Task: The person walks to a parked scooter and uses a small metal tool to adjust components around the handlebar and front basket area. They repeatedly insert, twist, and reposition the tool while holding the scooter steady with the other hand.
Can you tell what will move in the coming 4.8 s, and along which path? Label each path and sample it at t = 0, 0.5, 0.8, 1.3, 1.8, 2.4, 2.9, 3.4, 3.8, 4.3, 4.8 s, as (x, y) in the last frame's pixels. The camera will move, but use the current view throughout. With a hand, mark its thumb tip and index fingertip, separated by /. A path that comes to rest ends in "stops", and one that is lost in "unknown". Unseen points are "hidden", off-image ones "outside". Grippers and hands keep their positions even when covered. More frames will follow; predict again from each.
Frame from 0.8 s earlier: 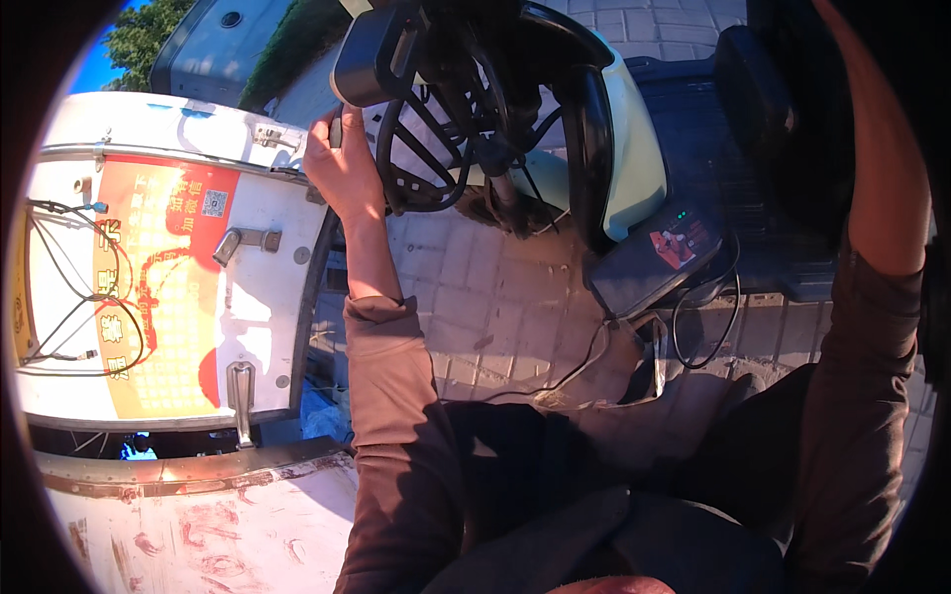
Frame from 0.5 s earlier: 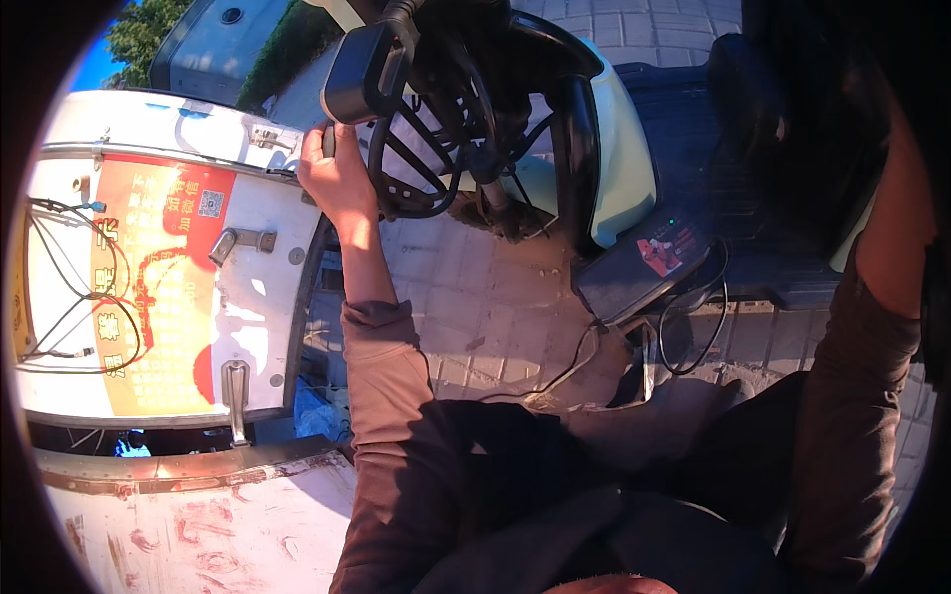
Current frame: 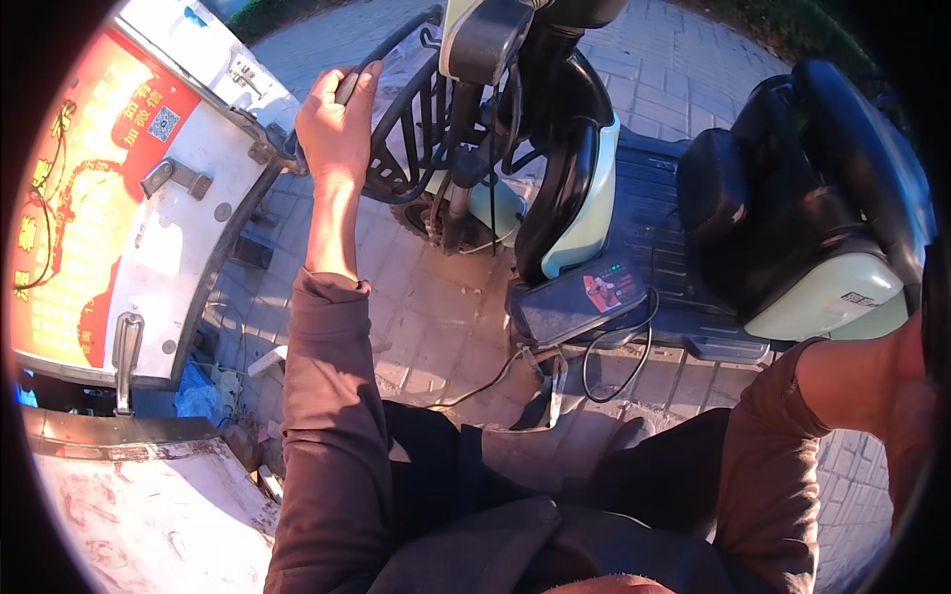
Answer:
small dark-handled metal tool: (346, 88) (344, 93) (331, 93) (326, 101) (319, 91) (321, 92) (322, 91) (329, 85) (338, 96) (326, 100) (322, 101)
left hand: (377, 67)/(358, 81) (373, 71)/(353, 85) (361, 73)/(346, 85) (363, 67)/(352, 87) (360, 61)/(339, 79) (362, 65)/(344, 80) (361, 60)/(345, 75) (359, 61)/(347, 77) (373, 69)/(359, 77) (362, 66)/(355, 79) (359, 69)/(351, 84)

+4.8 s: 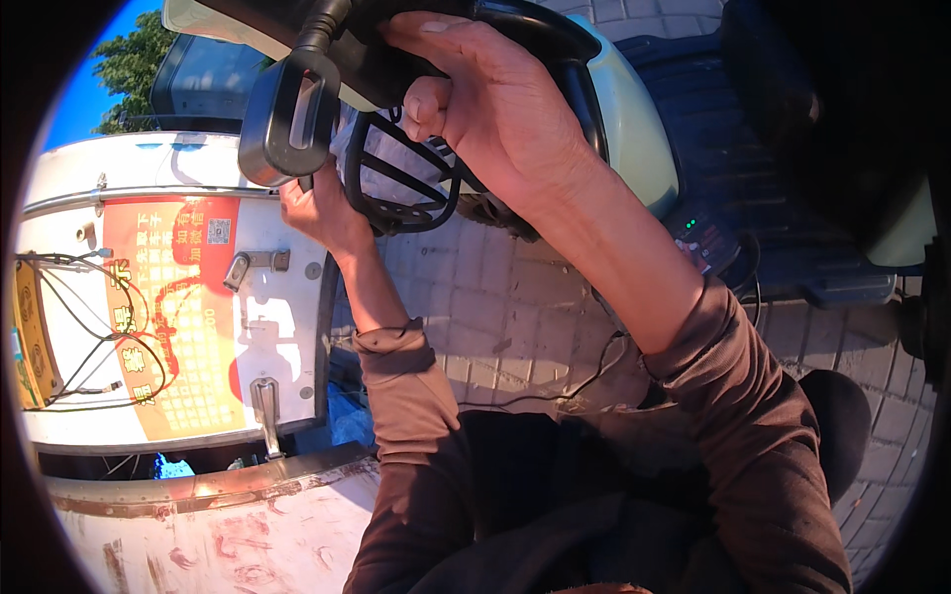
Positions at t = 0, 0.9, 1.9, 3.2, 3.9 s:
small dark-handled metal tool: (306, 183) (305, 178) (305, 180) (312, 172) (320, 165)
right hand: (429, 27)/(394, 30) (473, 45)/(435, 37) (384, 69)/(356, 57) (450, 16)/(404, 1) (463, 11)/(397, 20)

